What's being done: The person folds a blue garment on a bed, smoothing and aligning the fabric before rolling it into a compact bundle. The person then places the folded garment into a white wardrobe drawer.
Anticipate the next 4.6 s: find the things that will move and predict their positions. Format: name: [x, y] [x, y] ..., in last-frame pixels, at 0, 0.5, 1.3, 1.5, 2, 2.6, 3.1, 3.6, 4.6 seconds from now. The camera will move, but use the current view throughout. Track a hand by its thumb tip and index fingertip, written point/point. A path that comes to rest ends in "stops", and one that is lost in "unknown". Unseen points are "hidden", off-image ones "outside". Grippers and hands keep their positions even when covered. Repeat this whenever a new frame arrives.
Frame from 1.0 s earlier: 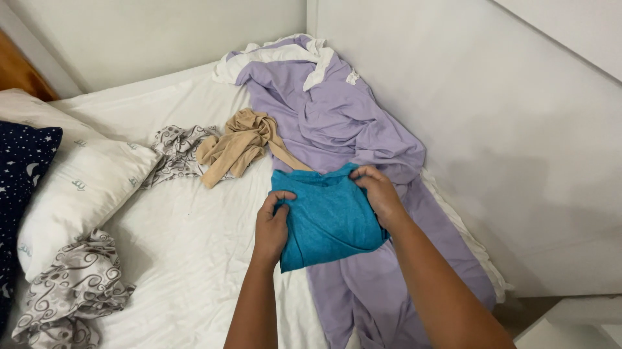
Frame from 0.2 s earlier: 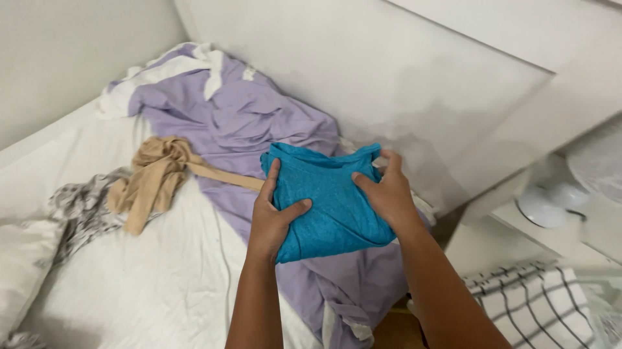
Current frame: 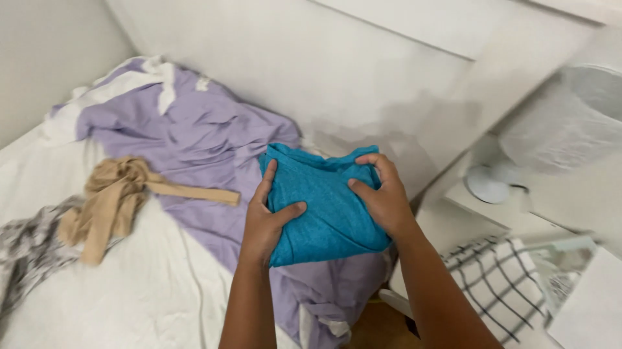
folded blue garment: [326, 207] [482, 241] outside outside outside outside hidden hidden hidden
left hand: [305, 207]/[276, 160] [466, 238]/[446, 174] outside outside outside outside unknown
right hand: [351, 182]/[359, 160] [518, 232]/[543, 195] outside outside outside outside unknown

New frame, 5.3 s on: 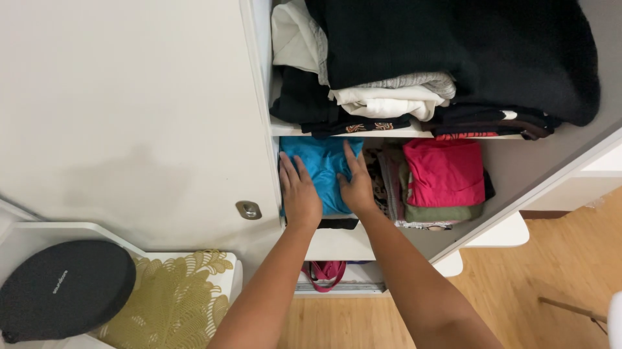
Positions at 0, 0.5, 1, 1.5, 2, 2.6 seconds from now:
folded blue garment: [323, 173] [281, 179] [261, 190] [248, 159] [213, 124] [213, 124]
left hand: [304, 188]/[293, 156] [290, 222]/[273, 181] [268, 221]/[250, 187] [261, 198]/[236, 159] [218, 156]/[198, 135] [192, 131]/[178, 115]
right hand: [340, 177]/[346, 141] [300, 214]/[304, 167] [277, 226]/[265, 191] [265, 201]/[251, 164] [238, 166]/[225, 132] [208, 134]/[191, 100]

